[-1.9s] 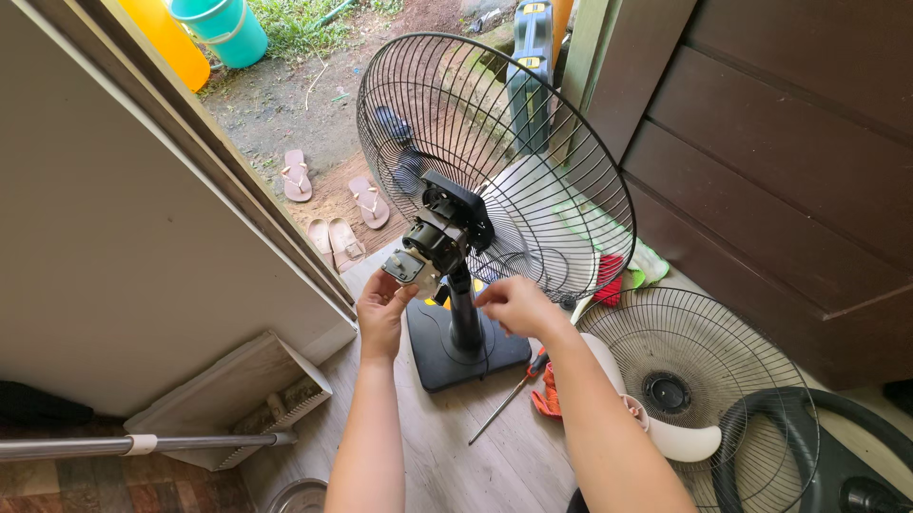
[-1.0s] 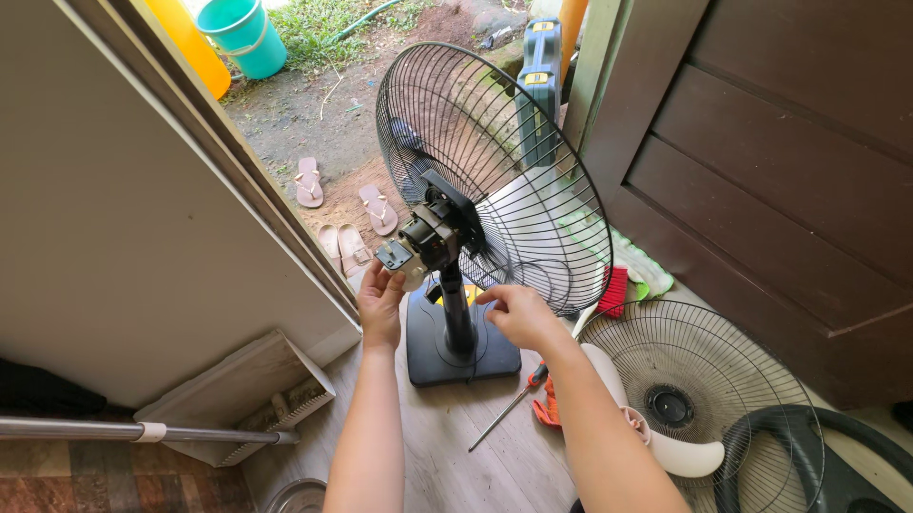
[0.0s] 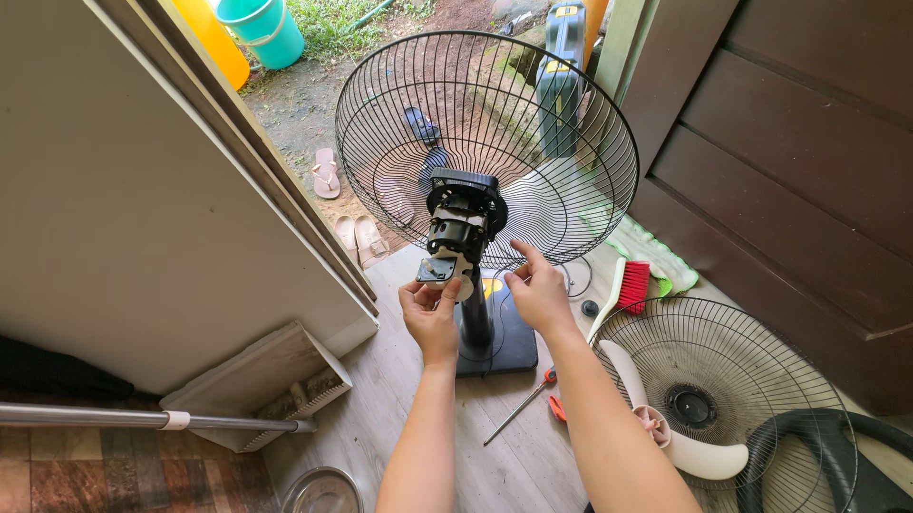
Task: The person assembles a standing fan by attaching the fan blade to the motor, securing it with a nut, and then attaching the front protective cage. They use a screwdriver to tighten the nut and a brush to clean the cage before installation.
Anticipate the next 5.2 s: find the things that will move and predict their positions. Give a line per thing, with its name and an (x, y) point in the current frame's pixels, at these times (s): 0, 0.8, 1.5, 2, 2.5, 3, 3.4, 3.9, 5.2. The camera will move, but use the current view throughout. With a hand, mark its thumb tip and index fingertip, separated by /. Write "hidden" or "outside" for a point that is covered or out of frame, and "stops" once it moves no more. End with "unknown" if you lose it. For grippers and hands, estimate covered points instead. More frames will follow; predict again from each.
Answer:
small grey and cream fan gearbox: (441, 272) (450, 278) (496, 264) (508, 261) (527, 267) (536, 273) (547, 257) (539, 258) (515, 278)
left hand: (455, 281)/(431, 280) (468, 282)/(438, 286) (523, 271)/(487, 272) (523, 277)/(492, 267) (483, 277)/(490, 266) (533, 253)/(522, 269) (529, 271)/(536, 260) (525, 250)/(527, 261) (506, 250)/(501, 273)
right hand: (508, 276)/(514, 242) (484, 276)/(486, 265) (526, 283)/(516, 265) (506, 290)/(522, 251) (521, 290)/(525, 251) (538, 298)/(531, 257) (560, 278)/(549, 245) (567, 261)/(539, 244) (503, 304)/(510, 255)

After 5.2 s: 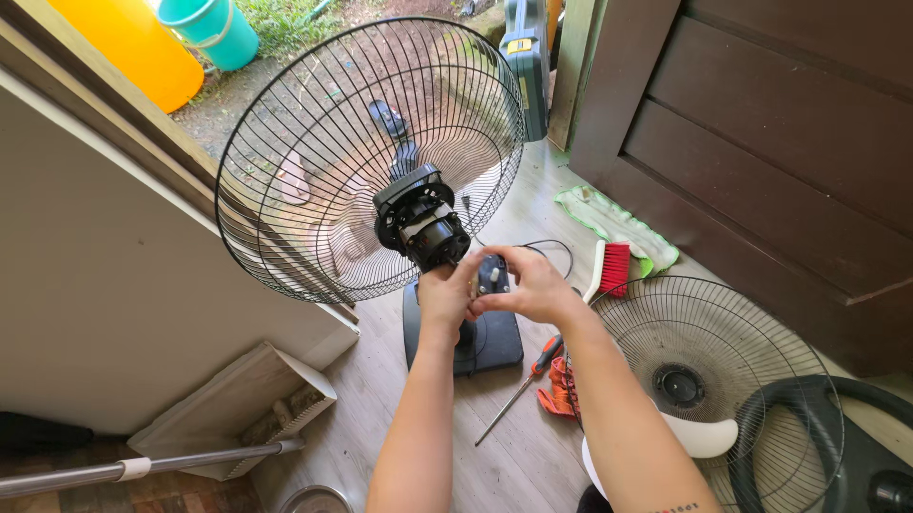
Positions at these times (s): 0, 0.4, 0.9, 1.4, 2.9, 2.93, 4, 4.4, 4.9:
small grey and cream fan gearbox: (489, 276) (483, 284) (472, 268) (439, 289) (416, 291) stops
orange cloth: (556, 390) (556, 390) (556, 390) (556, 390) (556, 390) (556, 390) (556, 390) (556, 390) (535, 307)
left hand: (477, 249)/(475, 272) (471, 261)/(474, 276) (427, 271)/(423, 265) (417, 280)/(417, 272) (394, 287)/(385, 281) (394, 285)/(387, 279) (454, 388)/(453, 386) (537, 410)/(534, 396) (548, 319)/(557, 301)
right hand: (479, 307)/(482, 253) (474, 306)/(476, 268) (451, 287)/(490, 261) (426, 312)/(468, 280) (459, 314)/(467, 302) (467, 310)/(475, 301) (565, 329)/(556, 313) (605, 336)/(601, 322) (552, 299)/(546, 291)

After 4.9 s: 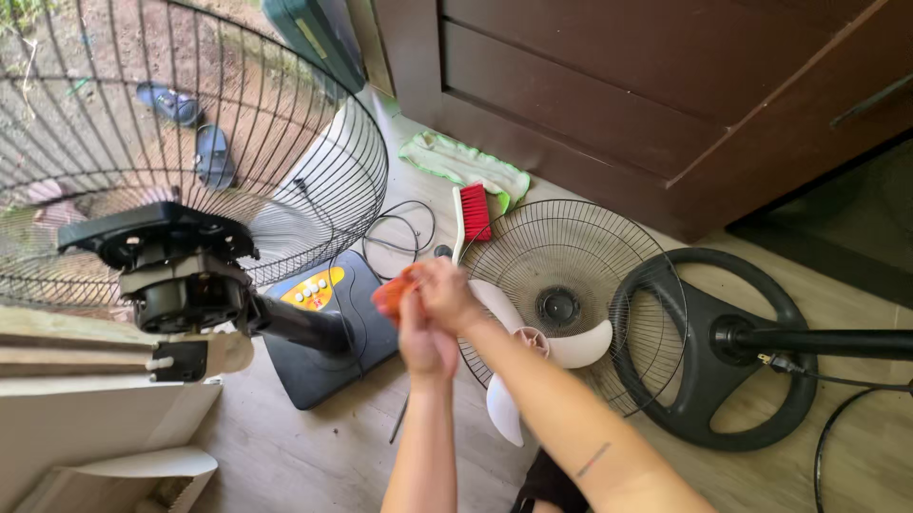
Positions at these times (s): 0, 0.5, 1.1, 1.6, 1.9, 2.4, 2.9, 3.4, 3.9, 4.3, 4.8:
pale pink fan blade: (529, 345) (536, 343) (526, 314) (510, 293) (496, 272) (510, 239) (517, 253) (538, 266) (566, 303) (512, 259) (506, 260)
orange cloth: (395, 294) (557, 274) (480, 191) (471, 144) (496, 92) (563, 196) (605, 239) (639, 155) (588, 185) (542, 272) (609, 221)
left hand: (417, 298)/(422, 274) (544, 347)/(514, 352) (526, 318)/(498, 283) (506, 305)/(481, 259) (500, 279)/(460, 247) (498, 269)/(461, 235) (514, 269)/(512, 236) (550, 278)/(518, 230) (571, 314)/(553, 271) (526, 272)/(490, 259) (510, 244)/(501, 230)
right hand: (418, 273)/(410, 265) (569, 250)/(563, 233) (476, 193)/(473, 140) (454, 139)/(460, 131) (522, 76)/(490, 100) (544, 246)/(535, 179) (620, 245)/(606, 233) (625, 192)/(617, 133) (596, 130)/(590, 106) (544, 279)/(538, 225) (606, 276)/(583, 227)

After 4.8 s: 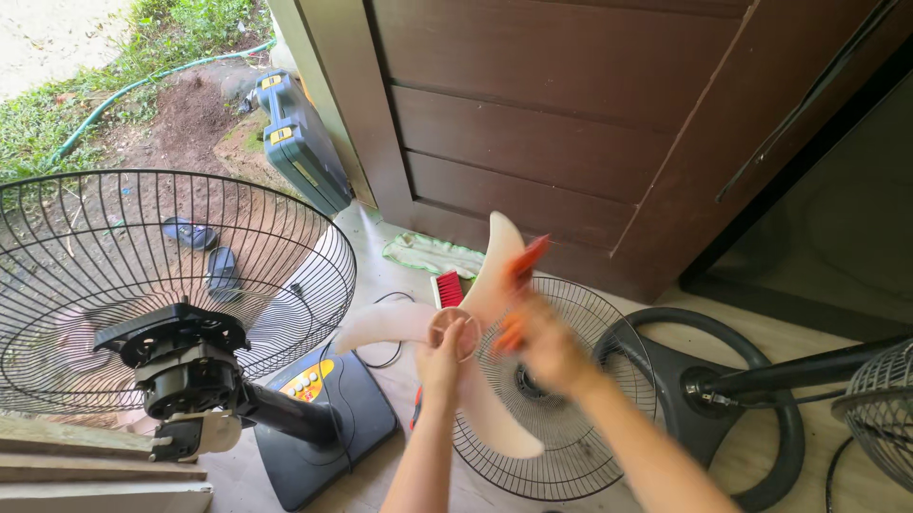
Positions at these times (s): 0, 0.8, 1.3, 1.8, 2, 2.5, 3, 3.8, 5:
black standing fan with rear cage: (185, 356) (185, 356) (185, 356) (185, 356) (184, 338) (205, 340) (182, 356) (180, 367) (201, 382)
pale pink fan blade: (454, 333) (462, 340) (413, 369) (417, 334) (427, 278) (417, 256) (387, 260) (268, 354) (248, 370)
orange cloth: (518, 292) (498, 307) (482, 402) (473, 417) stops
left hand: (458, 320)/(453, 310) (454, 327)/(461, 323) (395, 355)/(411, 378) (391, 340)/(413, 342) (302, 375)/(261, 392) (277, 366)/(283, 368) (161, 391)/(158, 381) (98, 409)/(109, 376) (148, 381)/(142, 367)
right hand: (529, 336)/(503, 299) (511, 291)/(498, 265) (477, 386)/(469, 368) (416, 362)/(410, 317) (407, 287)/(433, 246) (403, 270)/(434, 232) (383, 272)/(394, 244) (291, 394)/(282, 328) (279, 398)/(271, 329)

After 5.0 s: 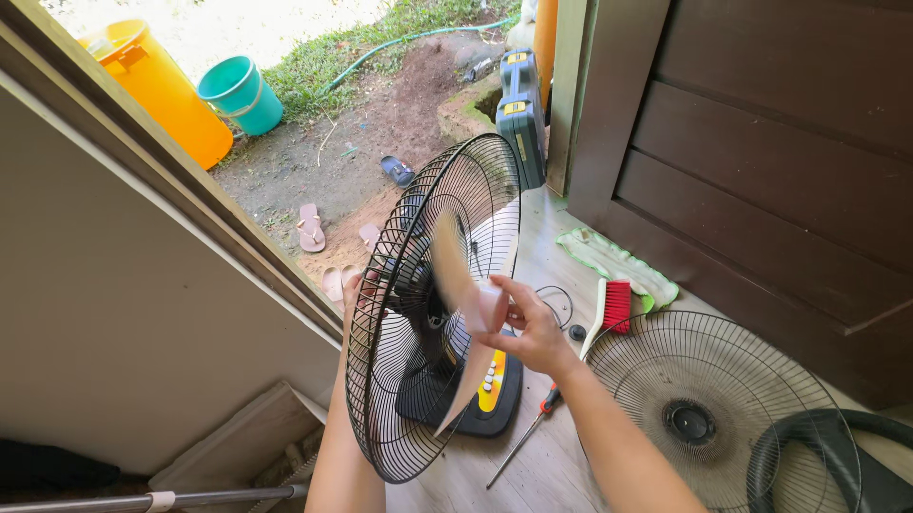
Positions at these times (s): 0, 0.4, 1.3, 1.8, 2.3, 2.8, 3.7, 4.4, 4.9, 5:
black blade nut: (576, 332) (576, 332) (576, 332) (564, 315) (546, 292) (509, 312) (493, 305) (496, 317) hidden hidden
left hand: (377, 282)/(374, 269) (356, 284)/(372, 267) (571, 359)/(564, 345) (562, 358)/(562, 350) (544, 301)/(534, 290) (492, 359)/(459, 348) (467, 326)/(461, 311) (469, 332)/(462, 317) (470, 330)/(469, 321) (472, 330)/(470, 320)
right hand: (484, 340)/(493, 279) (493, 309)/(492, 284) (624, 321)/(627, 311) (618, 310)/(619, 298) (553, 304)/(547, 287) (512, 319)/(509, 301) (493, 317)/(495, 300) (506, 301)/(502, 307) (492, 321)/(493, 320) (490, 332)/(492, 323)

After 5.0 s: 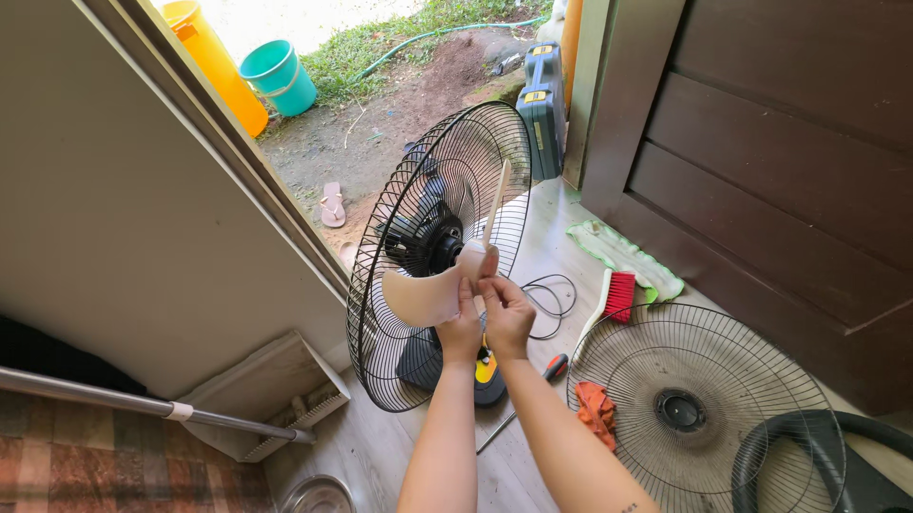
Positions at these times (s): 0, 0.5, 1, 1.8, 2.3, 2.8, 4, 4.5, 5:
pale pink fan blade: (476, 262) (461, 272) stops
left hand: (465, 282)/(465, 274) (434, 459)/(428, 445) outside outside outside outside outside/(564, 497) outside outside
right hand: (481, 286)/(484, 279) (490, 364)/(490, 354) (439, 480)/(437, 457) (533, 461)/(531, 443) (584, 470)/(580, 449) outside/(706, 491) outside outside outside

